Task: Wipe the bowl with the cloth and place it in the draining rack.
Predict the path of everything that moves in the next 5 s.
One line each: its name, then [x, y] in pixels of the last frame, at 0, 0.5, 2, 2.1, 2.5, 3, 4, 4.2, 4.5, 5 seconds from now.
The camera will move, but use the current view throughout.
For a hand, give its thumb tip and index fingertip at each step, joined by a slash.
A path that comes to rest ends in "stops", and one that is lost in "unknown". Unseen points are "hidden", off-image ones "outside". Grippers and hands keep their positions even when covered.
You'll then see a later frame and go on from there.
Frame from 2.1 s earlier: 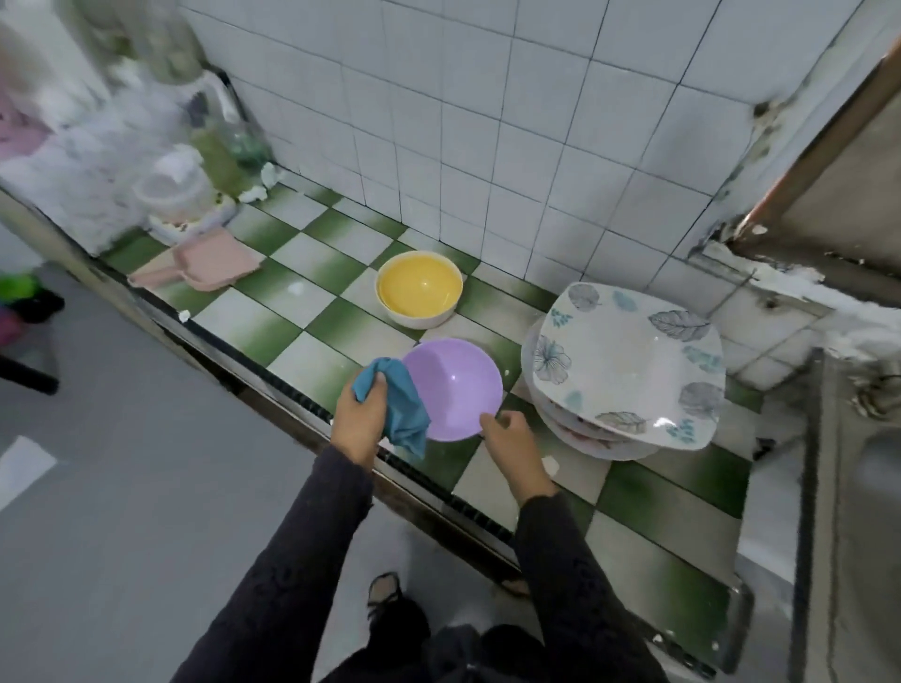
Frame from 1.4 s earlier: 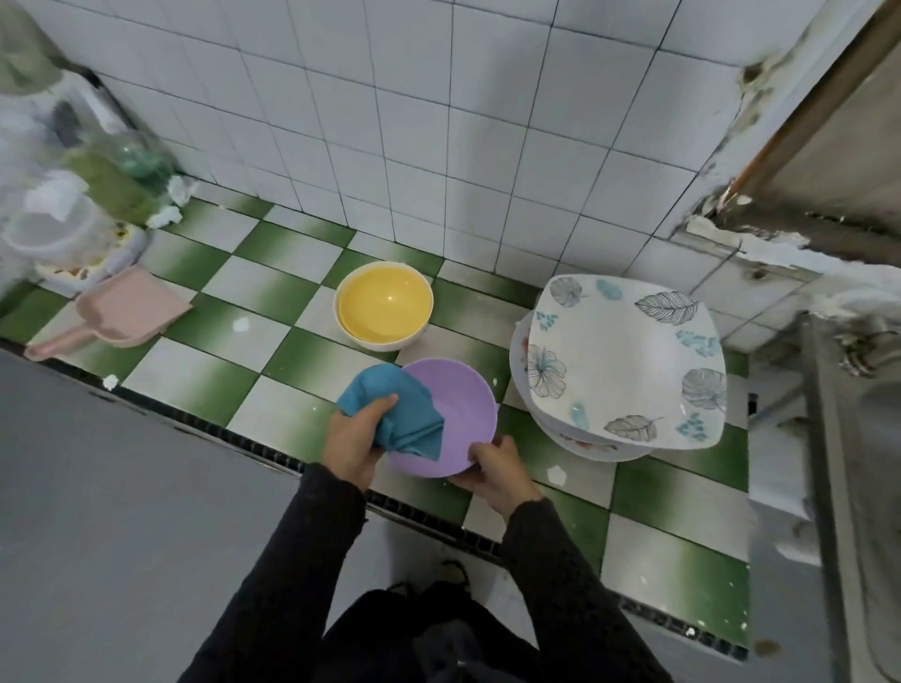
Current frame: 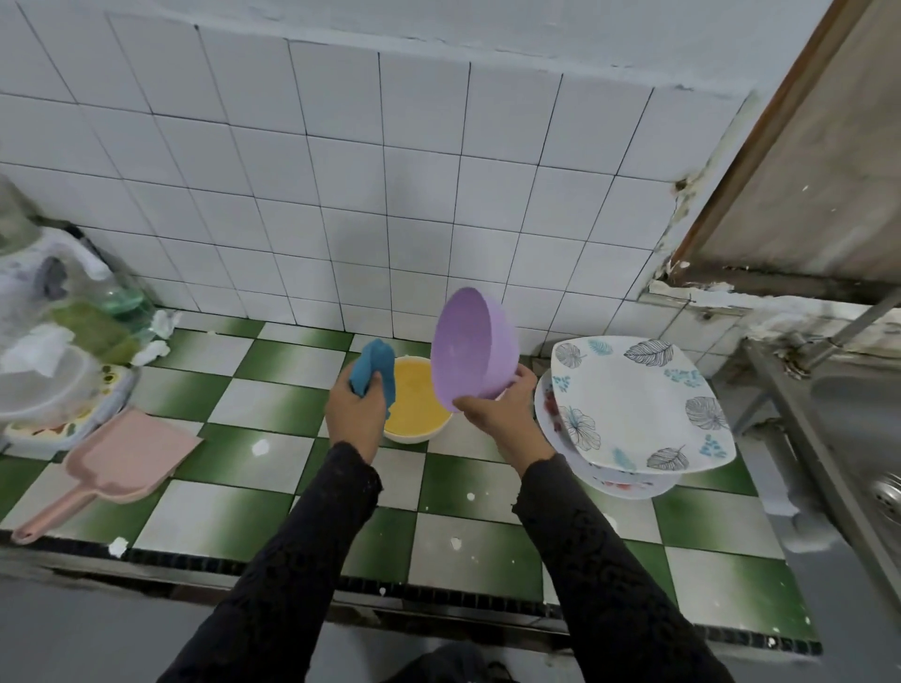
blue cloth: [374, 369] [453, 371] hidden [576, 381] [503, 355] [508, 410] [512, 396] [522, 416] [552, 440] [544, 407]
purple plastic bowl: [473, 351] [491, 383] hidden [536, 387] [515, 404] [533, 397] [530, 410] [532, 404] [541, 394] [553, 367]
left hand: [374, 372]/[374, 363] [456, 400]/[466, 362] unknown
right hand: [453, 402]/[507, 366] [497, 437]/[498, 392] unknown

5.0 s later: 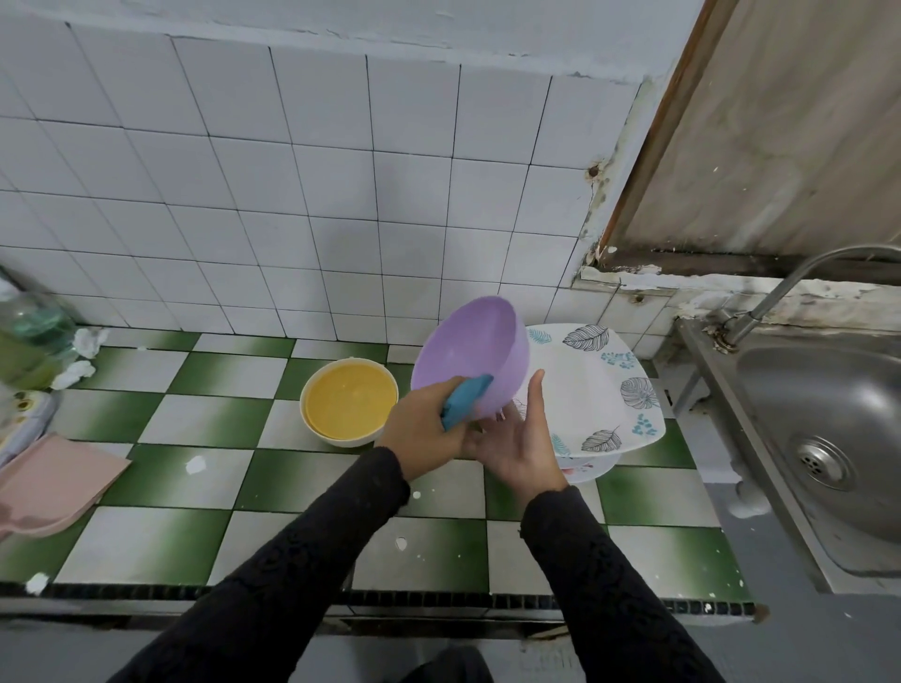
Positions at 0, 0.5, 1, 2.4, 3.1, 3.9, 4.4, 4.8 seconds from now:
blue cloth: [463, 400] [381, 402] [376, 374] [395, 374] [417, 362] [401, 389] [419, 374] [402, 357]
purple plastic bowl: [472, 359] [449, 366] [468, 366] [461, 373] [452, 395] [469, 390] [464, 372] [468, 407]
left hand: [475, 413]/[482, 380] [392, 366]/[399, 357] [395, 374]/[391, 367] [397, 363]/[403, 360] [428, 350]/[433, 357] [404, 364]/[416, 382] [425, 398]/[417, 343] [423, 361]/[416, 343]
right hand: [527, 373]/[476, 376] [506, 393]/[484, 394] [501, 360]/[493, 349] [510, 367]/[491, 353] [484, 365]/[464, 365] [520, 384]/[494, 388] [500, 379]/[495, 376] [527, 374]/[468, 386]

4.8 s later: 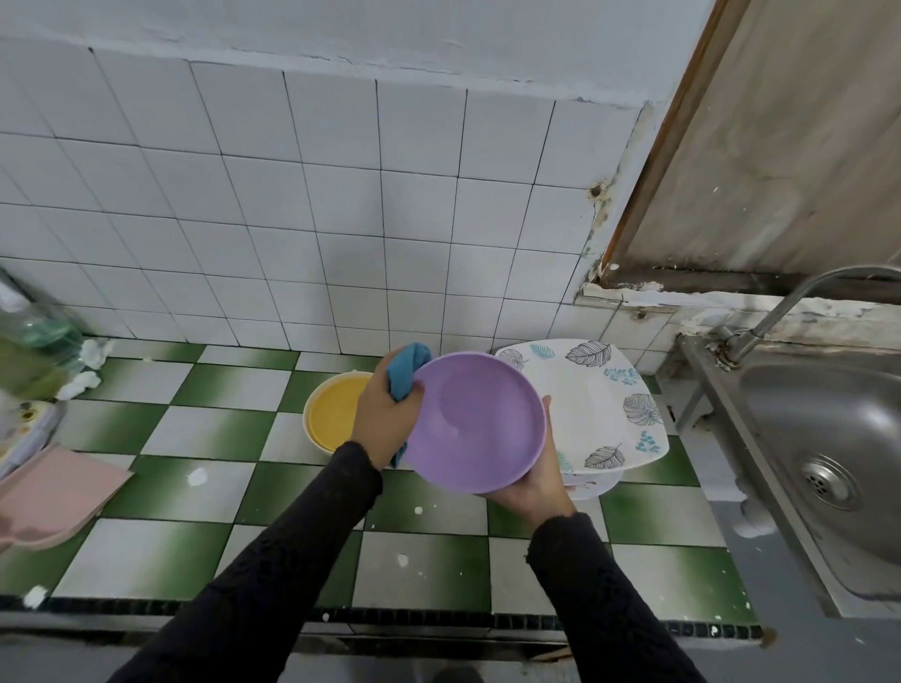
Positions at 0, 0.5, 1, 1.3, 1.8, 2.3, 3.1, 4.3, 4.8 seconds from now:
blue cloth: [407, 372] [385, 365] [476, 424] [443, 429] [403, 427] [587, 470] outside outside outside
purple plastic bowl: [472, 423] [453, 405] [446, 400] [464, 397] [492, 433] [727, 545] outside outside outside
left hand: [427, 377]/[420, 358] [415, 389]/[396, 351] [489, 431]/[498, 423] [445, 387]/[454, 412] [417, 418]/[414, 394] [610, 484]/[598, 451] outside outside outside
right hand: [531, 390]/[472, 401] [503, 391]/[446, 400] [500, 392]/[451, 397] [515, 393]/[457, 398] [544, 432]/[509, 421] [758, 559]/[764, 552] outside outside outside

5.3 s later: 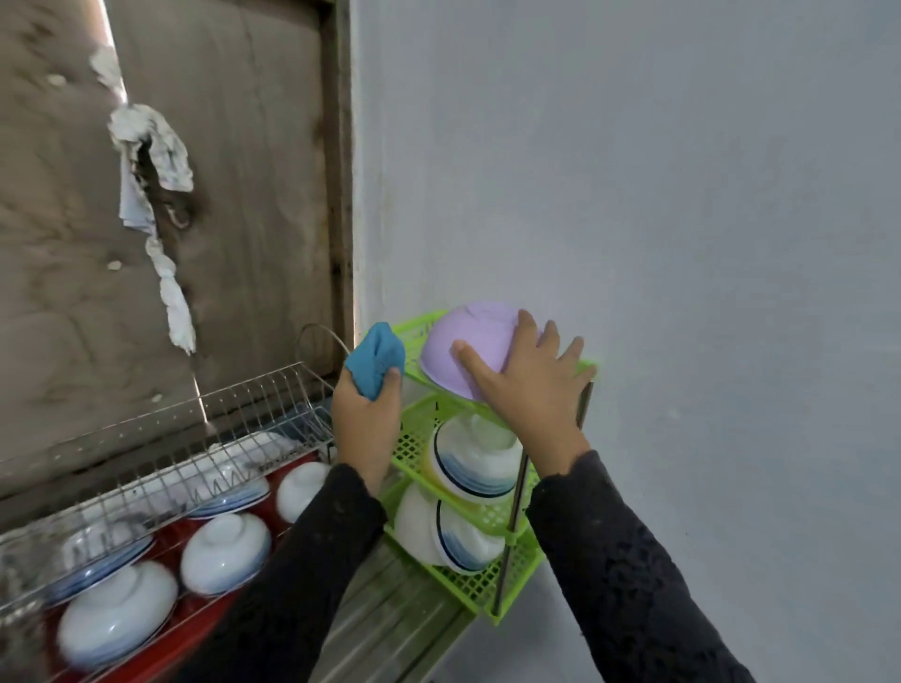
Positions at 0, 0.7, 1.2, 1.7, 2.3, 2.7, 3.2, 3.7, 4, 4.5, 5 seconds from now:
blue cloth: [374, 359] [189, 516] outside hidden hidden hidden hidden hidden hidden hidden hidden
left hand: [394, 366]/[380, 345] [206, 512]/[185, 485] outside unknown
right hand: [462, 342]/[523, 310] [270, 497]/[287, 457] outside unknown

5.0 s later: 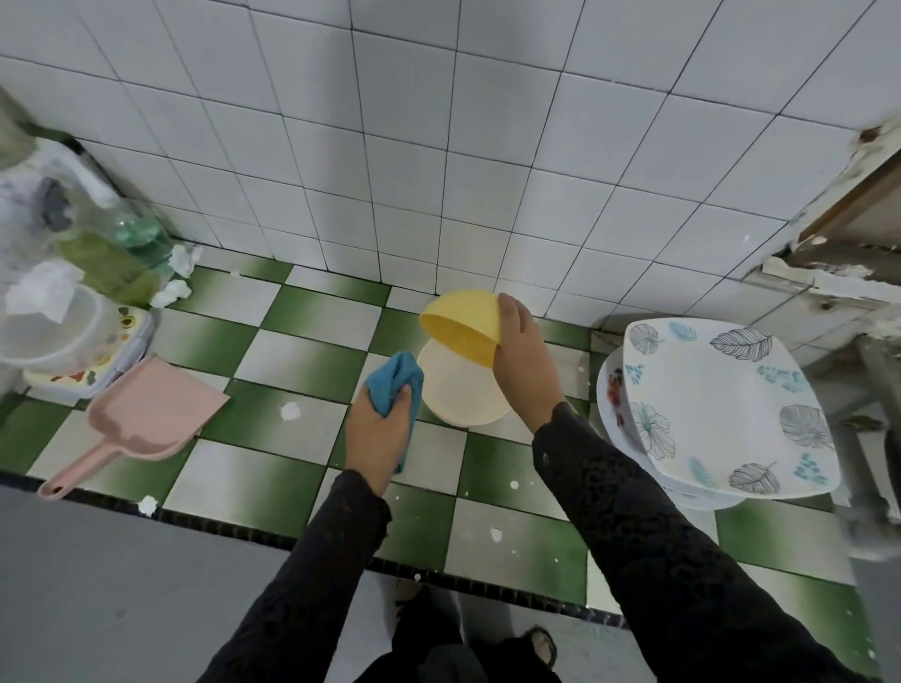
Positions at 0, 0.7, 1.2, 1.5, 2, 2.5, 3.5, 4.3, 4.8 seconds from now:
blue cloth: [394, 384] [452, 384] [589, 395] [619, 390] [589, 401] [560, 343] [615, 364] [622, 390] [586, 410]
yellow plastic bowl: [465, 327] [558, 386] [620, 390] [592, 394] [605, 372] [590, 381] [575, 356] [597, 347] [610, 364]
left hand: [407, 382]/[399, 366] [472, 386]/[448, 371] [640, 428]/[625, 391] [702, 422]/[658, 371] [639, 450]/[609, 425] [559, 328]/[561, 315] [651, 370]/[654, 357] [652, 412]/[650, 410] [586, 436]/[592, 416]
right hand: [508, 339]/[504, 295] [579, 387]/[581, 379] [678, 386]/[592, 384] [667, 375]/[608, 368] [669, 361]/[592, 358] [649, 364]/[564, 363] [627, 342]/[593, 352] [664, 335]/[589, 341] [681, 335]/[595, 354]

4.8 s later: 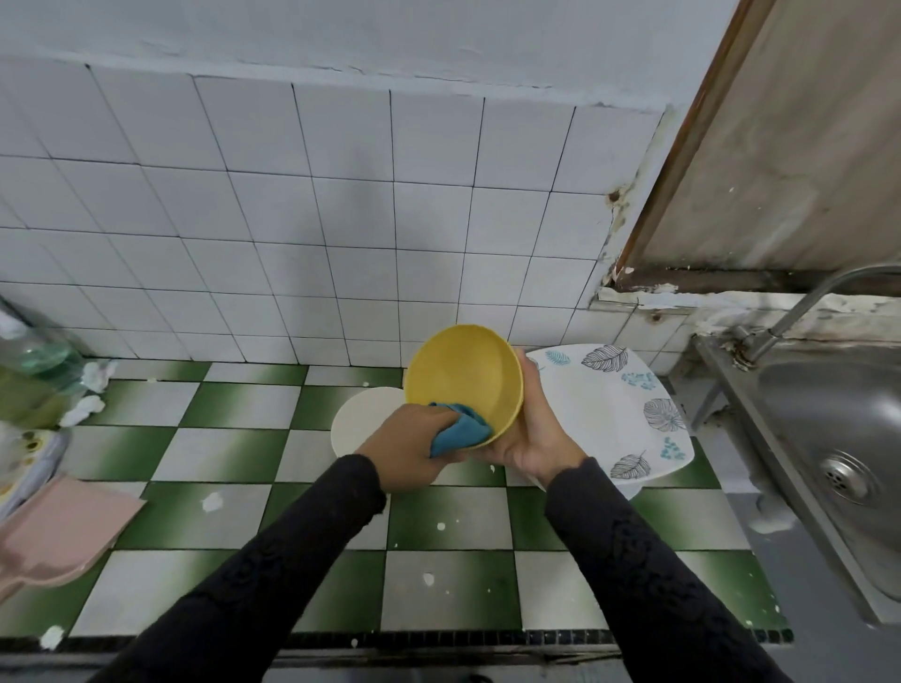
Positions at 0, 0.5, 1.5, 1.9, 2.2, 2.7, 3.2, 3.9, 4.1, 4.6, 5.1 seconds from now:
blue cloth: [459, 430] [391, 388] [452, 352] [400, 388] [428, 368] [445, 355] [400, 384] [456, 364] [445, 359] [389, 360] [384, 391]
yellow plastic bowl: [463, 386] [465, 380] [471, 408] [465, 387] [475, 364] [462, 395] [464, 390] [468, 374] [469, 369] [443, 408] [457, 411]
left hand: [462, 451]/[466, 434] [409, 367]/[415, 354] [478, 383]/[476, 344] [400, 352]/[423, 353] [468, 385]/[444, 340] [464, 372]/[457, 340] [404, 352]/[425, 353] [472, 418]/[485, 351] [466, 401]/[471, 337] [394, 379]/[395, 355] [396, 381]/[395, 367]
right hand: [517, 355]/[460, 382] [516, 379]/[493, 371] [481, 359]/[456, 361] [522, 362]/[505, 355] [515, 357]/[492, 347] [484, 356]/[462, 349] [511, 355]/[497, 353] [486, 341]/[447, 338] [507, 320]/[442, 330] [537, 348]/[517, 365] [511, 377]/[456, 409]

